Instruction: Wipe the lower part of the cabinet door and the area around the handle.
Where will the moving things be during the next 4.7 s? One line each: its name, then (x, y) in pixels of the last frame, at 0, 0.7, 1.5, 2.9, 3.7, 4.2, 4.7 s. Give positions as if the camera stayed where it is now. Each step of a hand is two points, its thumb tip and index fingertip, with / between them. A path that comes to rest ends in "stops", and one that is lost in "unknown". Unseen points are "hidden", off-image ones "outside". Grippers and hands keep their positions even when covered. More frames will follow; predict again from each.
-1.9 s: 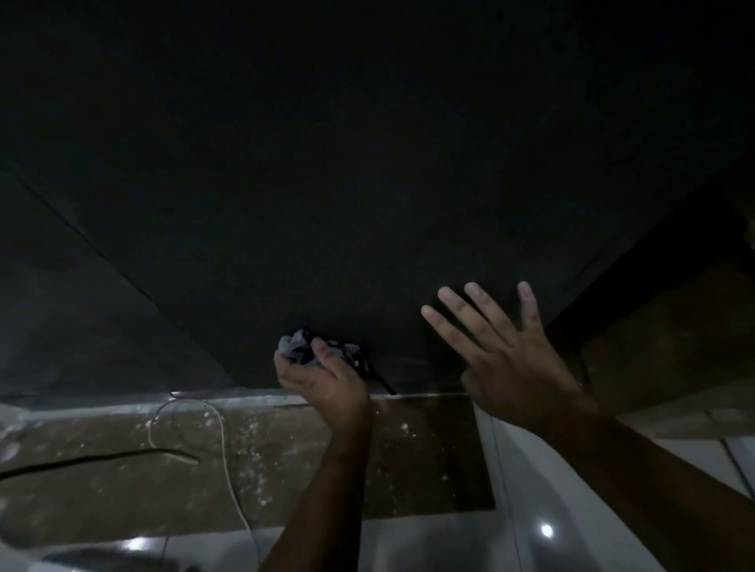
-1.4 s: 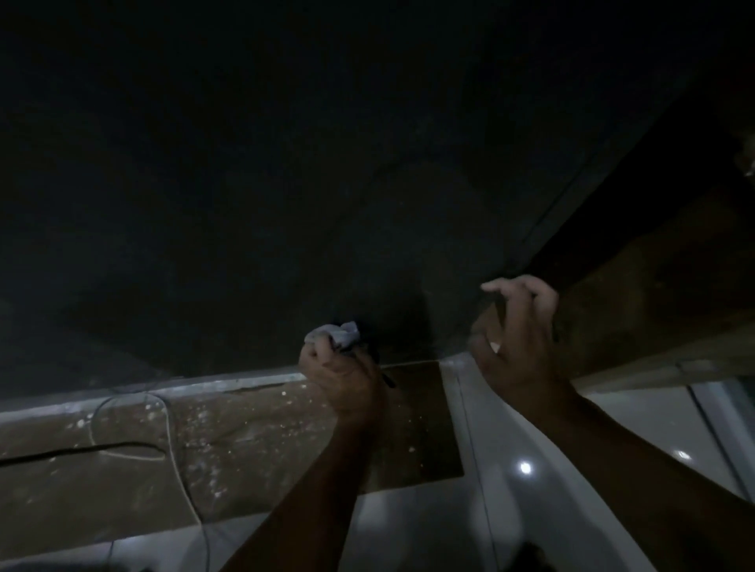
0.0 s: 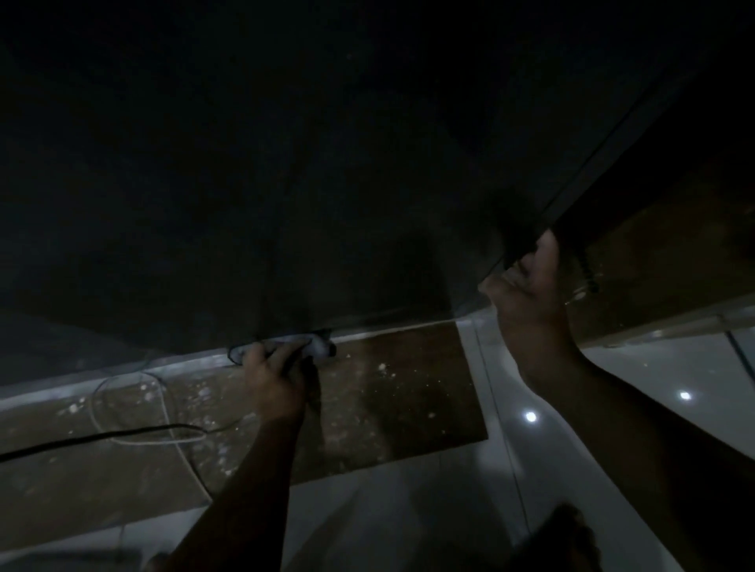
gray and black cleaning cloth: (284, 349) (456, 306) (283, 355) (271, 343) (441, 319) (378, 334) (313, 349)
left hand: (295, 357)/(295, 343) (464, 318)/(455, 307) (283, 363)/(275, 349) (286, 345)/(271, 338) (433, 320)/(431, 318) unknown
right hand: (479, 280)/(529, 217) (497, 279)/(508, 225) (456, 276)/(530, 231) (443, 224)/(453, 233) unknown

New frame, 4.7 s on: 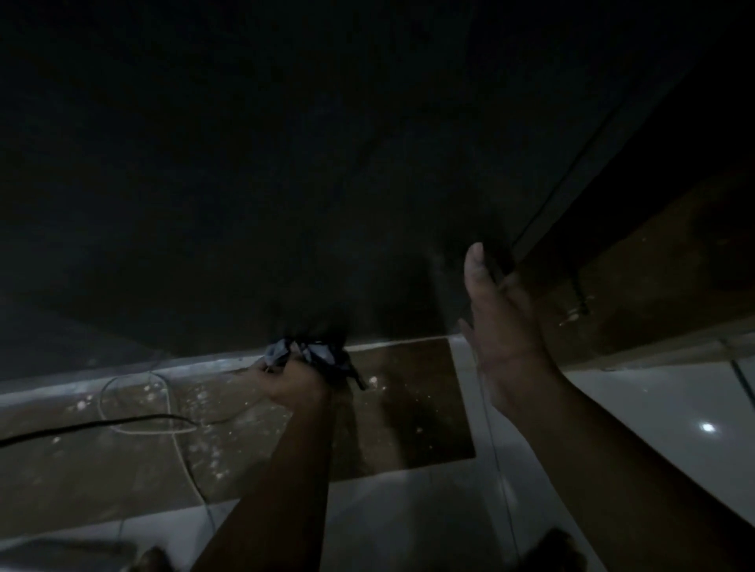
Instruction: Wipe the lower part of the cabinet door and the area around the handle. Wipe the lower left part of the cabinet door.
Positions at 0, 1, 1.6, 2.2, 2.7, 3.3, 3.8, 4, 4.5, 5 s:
gray and black cleaning cloth: (309, 357) (175, 86) hidden hidden hidden hidden hidden hidden hidden hidden
left hand: (296, 351)/(282, 347) (136, 52)/(39, 36) unknown
right hand: (472, 248)/(492, 243) (441, 103)/(588, 27) unknown

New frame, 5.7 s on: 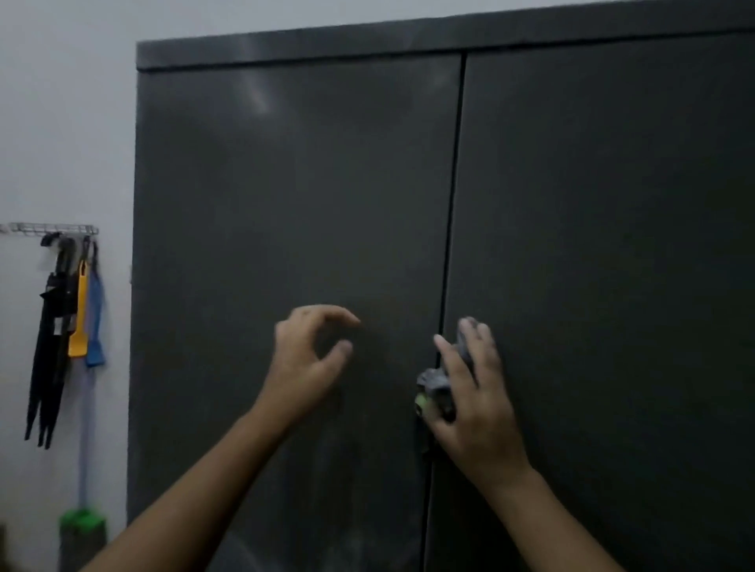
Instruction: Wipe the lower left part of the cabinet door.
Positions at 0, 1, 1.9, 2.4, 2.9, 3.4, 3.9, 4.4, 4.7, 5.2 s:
gray and black cleaning cloth: (449, 377) (271, 344) (209, 288) (150, 285) (145, 315) (157, 127) (151, 120) (159, 67) (180, 92) (155, 226)
left hand: (350, 344)/(357, 324) (228, 351)/(226, 320) (181, 304)/(200, 260) (127, 290)/(143, 254) (146, 329)/(142, 297) (139, 127)/(150, 98) (134, 123)/(140, 90) (130, 65)/(157, 35) (165, 96)/(181, 58) (142, 242)/(152, 201)
right hand: (430, 391)/(441, 337) (264, 361)/(253, 293) (272, 337)/(259, 296) (241, 336)/(231, 288) (226, 343)/(223, 291) (232, 329)/(214, 286) (232, 333)/(215, 289) (229, 328)/(215, 287) (226, 327)/(213, 288) (224, 317)/(209, 280)

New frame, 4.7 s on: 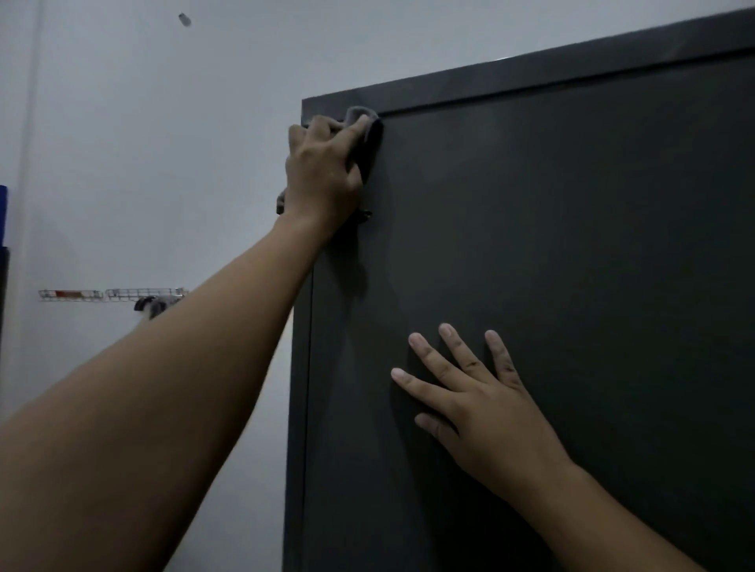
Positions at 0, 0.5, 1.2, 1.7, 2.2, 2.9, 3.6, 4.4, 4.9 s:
gray and black cleaning cloth: (357, 144) (324, 298) outside outside outside outside outside outside (708, 436)
left hand: (344, 150)/(362, 107) (312, 319)/(321, 269) outside outside outside/(318, 562) outside outside outside (721, 471)/(737, 430)
right hand: (421, 426)/(400, 373) (421, 413)/(397, 364) (399, 548)/(372, 490) (391, 568)/(365, 507) (391, 568)/(365, 508) outside/(364, 516) outside outside outside

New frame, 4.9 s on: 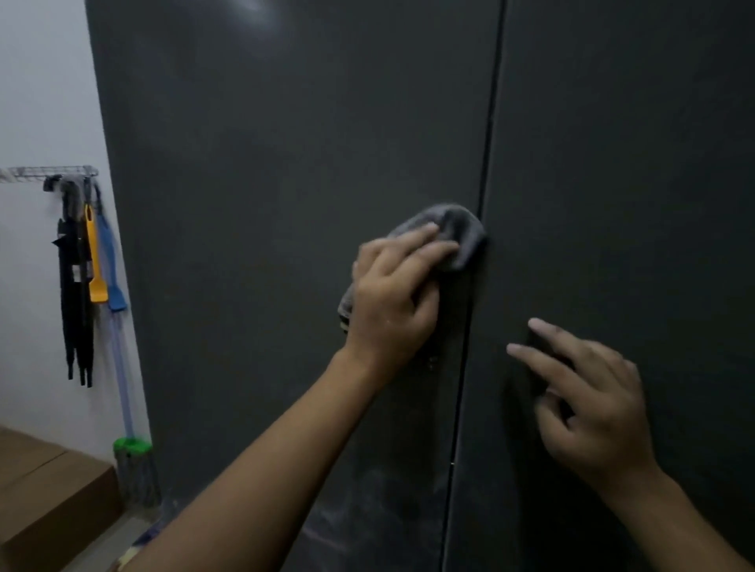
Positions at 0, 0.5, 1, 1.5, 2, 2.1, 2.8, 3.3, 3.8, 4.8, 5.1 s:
gray and black cleaning cloth: (419, 250) (378, 319) (324, 234) (280, 282) (386, 496) (380, 503) (394, 543) (220, 360) (307, 447) (187, 469) (180, 516)
left hand: (422, 275)/(440, 245) (370, 332)/(388, 324) (322, 264)/(340, 227) (286, 308)/(286, 274) (398, 525)/(427, 513) (385, 532)/(421, 530) outside/(440, 561) (216, 373)/(209, 338) (308, 467)/(321, 446) (184, 476)/(185, 446) (174, 511)/(168, 494)
right hand: (553, 386)/(517, 342) (520, 379)/(479, 327) (447, 380)/(435, 309) (447, 383)/(430, 315) (436, 402)/(420, 335) (435, 413)/(416, 347) (454, 430)/(421, 393) (424, 440)/(397, 394) (384, 446)/(358, 398) (290, 485)/(270, 437) (262, 497)/(239, 445)

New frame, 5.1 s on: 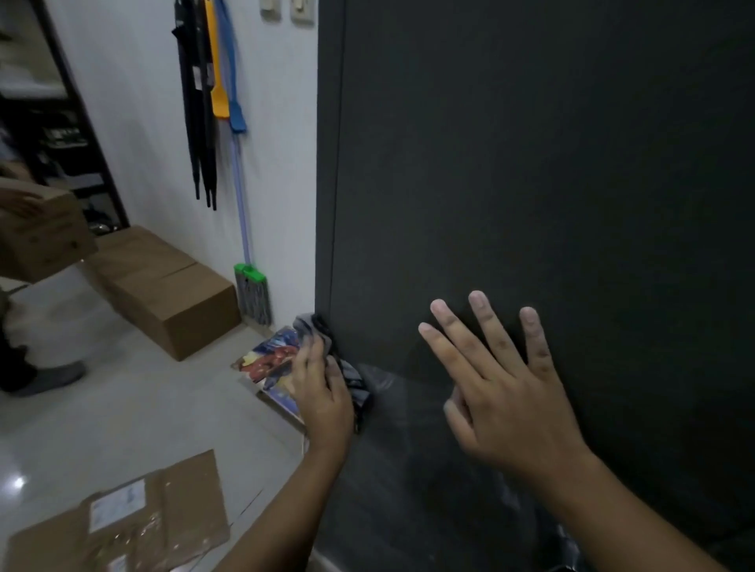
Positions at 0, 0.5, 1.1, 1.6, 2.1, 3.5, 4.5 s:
gray and black cleaning cloth: (334, 364) (385, 363) (419, 354) (494, 434) (489, 354) outside outside
left hand: (329, 358)/(320, 338) (390, 381)/(380, 346) (406, 370)/(408, 331) (482, 450)/(507, 438) (471, 368)/(489, 329) outside outside
right hand: (461, 387)/(436, 316) (514, 384)/(482, 326) (574, 415)/(544, 357) (598, 453)/(583, 402) (668, 498)/(685, 433) outside outside

